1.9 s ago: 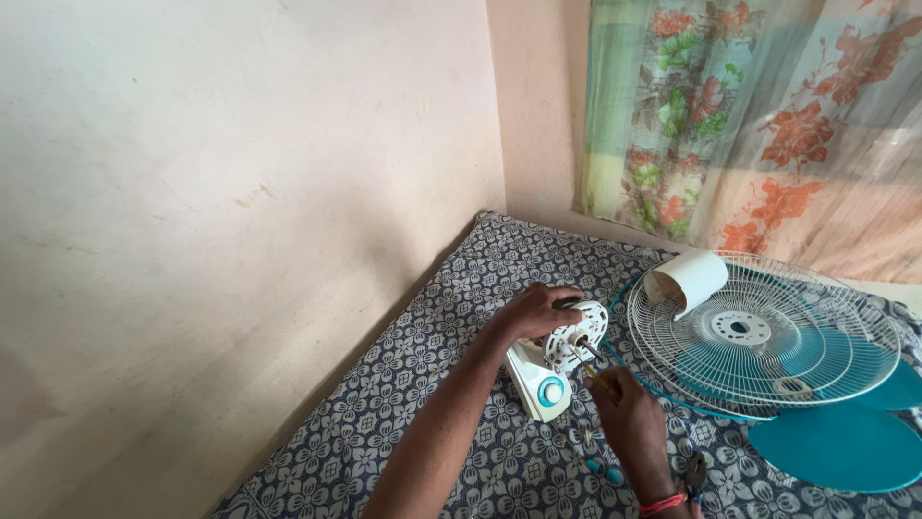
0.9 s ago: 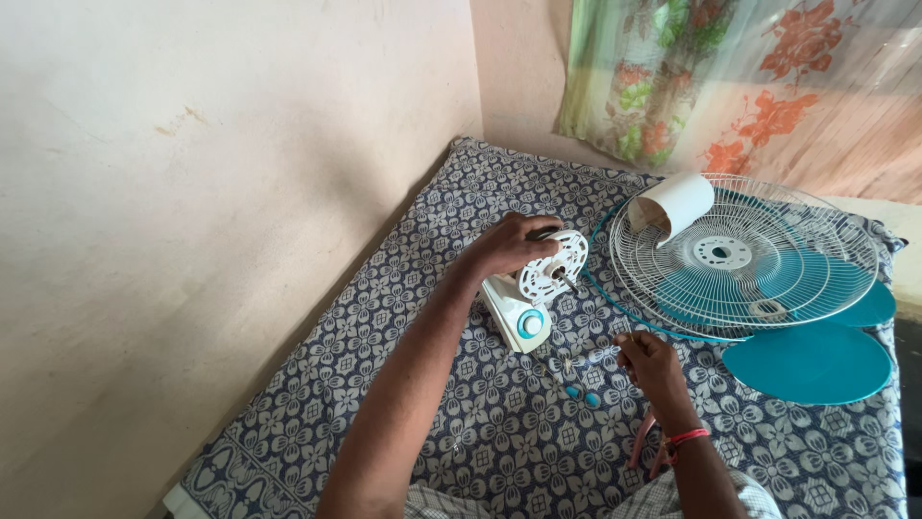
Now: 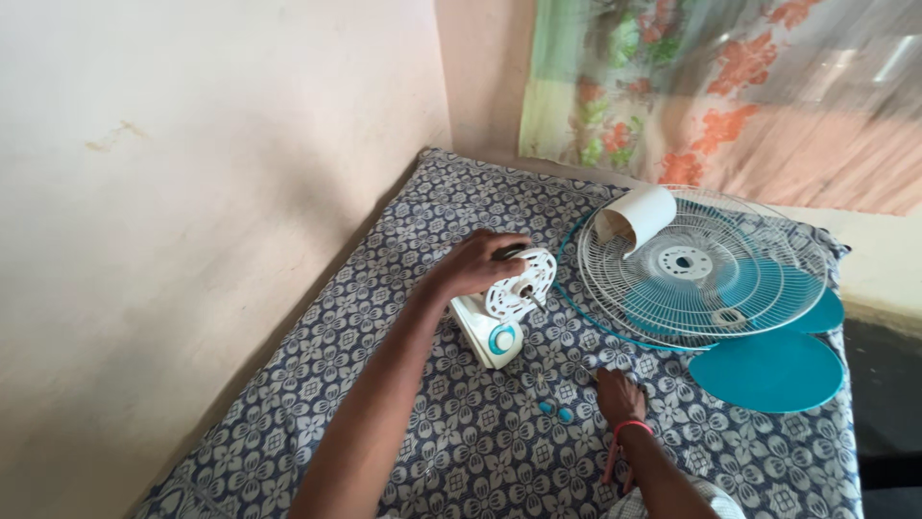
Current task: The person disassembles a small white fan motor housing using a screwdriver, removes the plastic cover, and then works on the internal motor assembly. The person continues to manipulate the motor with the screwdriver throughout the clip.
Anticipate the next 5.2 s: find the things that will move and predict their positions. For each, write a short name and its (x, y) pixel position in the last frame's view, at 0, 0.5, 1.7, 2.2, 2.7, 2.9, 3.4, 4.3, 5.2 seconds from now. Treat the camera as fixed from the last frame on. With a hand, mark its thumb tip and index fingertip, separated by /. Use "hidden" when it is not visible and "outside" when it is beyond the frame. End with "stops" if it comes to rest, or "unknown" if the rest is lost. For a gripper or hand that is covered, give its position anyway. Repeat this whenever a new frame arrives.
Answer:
yellow-handled screwdriver: hidden hidden (571, 288) (531, 299) (543, 299) (538, 296) (527, 285) (531, 286) (550, 285)
white fan motor assembly with base: (504, 298) (511, 292) (499, 301) (490, 292) stops
left hand: (526, 267)/(529, 241) (531, 265)/(531, 238) (516, 273)/(519, 246) (505, 260)/(497, 236) (505, 260)/(498, 236) (505, 261)/(499, 238) (508, 263)/(505, 237) stops
right hand: (602, 384)/(602, 380) (596, 376)/(593, 371) (561, 296)/(557, 275) (536, 303)/(534, 291) (534, 302)/(532, 287) (530, 300)/(529, 293) (536, 299)/(539, 294) (535, 289)/(529, 292) (573, 255)/(555, 276)

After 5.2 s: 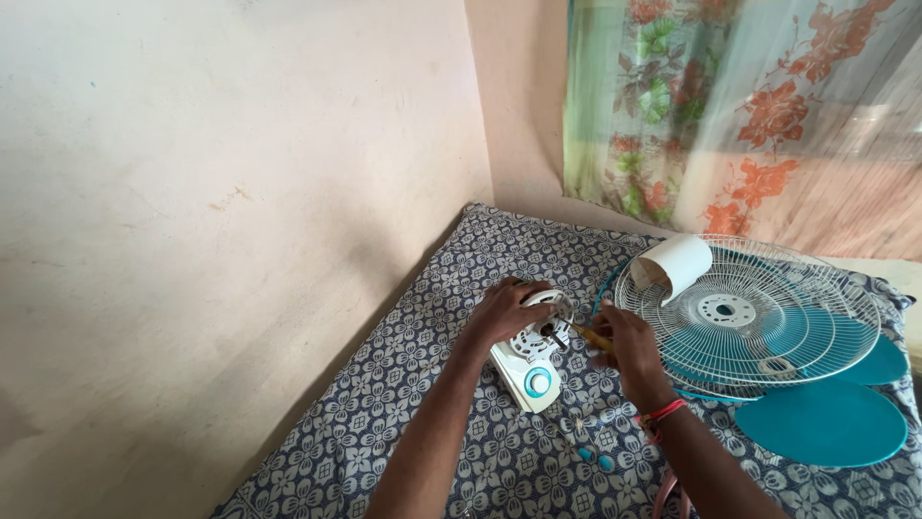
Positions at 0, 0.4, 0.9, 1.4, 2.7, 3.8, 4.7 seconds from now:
right hand: (609, 305)/(593, 326) (585, 327)/(592, 339) (591, 334)/(591, 337) (590, 327)/(595, 337) (590, 322)/(579, 330) (611, 320)/(589, 341) (601, 332)/(596, 363)

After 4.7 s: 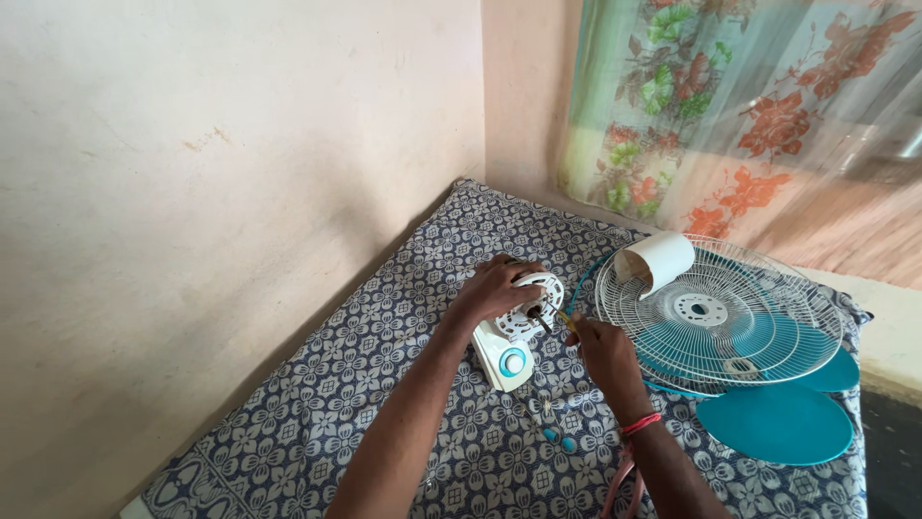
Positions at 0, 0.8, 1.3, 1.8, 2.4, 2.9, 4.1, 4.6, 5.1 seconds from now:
right hand: (580, 315)/(571, 345) (572, 322)/(566, 317) (562, 328)/(572, 327) (565, 327)/(574, 341) (579, 322)/(567, 337) (565, 323)/(566, 332) (561, 320)/(570, 327) (574, 316)/(560, 342) (554, 326)/(569, 335)

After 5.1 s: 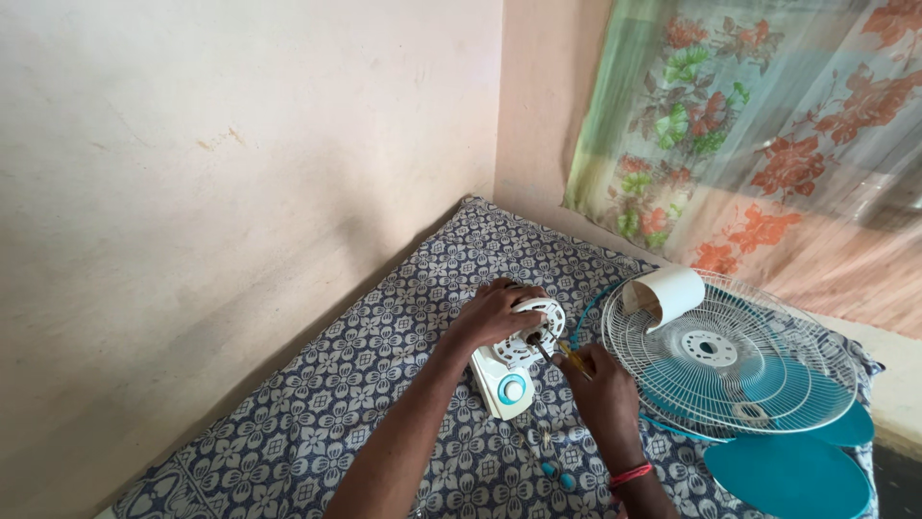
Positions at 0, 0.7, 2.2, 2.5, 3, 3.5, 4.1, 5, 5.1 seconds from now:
yellow-handled screwdriver: (572, 356) (574, 355) (567, 351) (571, 354) (570, 356) (581, 368) (537, 446) (546, 373) (545, 368)
right hand: (563, 359)/(578, 369) (568, 355)/(577, 356) (563, 353)/(566, 373) (573, 357)/(567, 366) (580, 362)/(574, 355) (588, 379)/(577, 367) (534, 438)/(539, 464) (548, 382)/(546, 366) (549, 377)/(545, 365)

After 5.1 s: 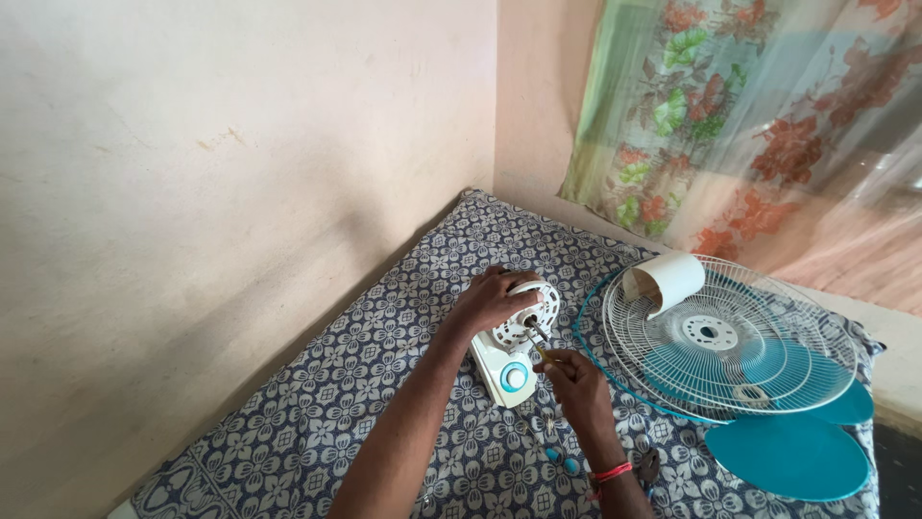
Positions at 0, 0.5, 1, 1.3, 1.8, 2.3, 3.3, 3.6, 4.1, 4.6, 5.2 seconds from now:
right hand: (550, 365)/(546, 353) (558, 359)/(548, 351) (552, 353)/(537, 348) (546, 356)/(532, 350) (553, 364)/(541, 338) (566, 340)/(552, 349) (568, 347)/(563, 377) (558, 352)/(552, 365) (554, 346)/(559, 347) (562, 345)/(552, 350) (555, 344)/(549, 346)

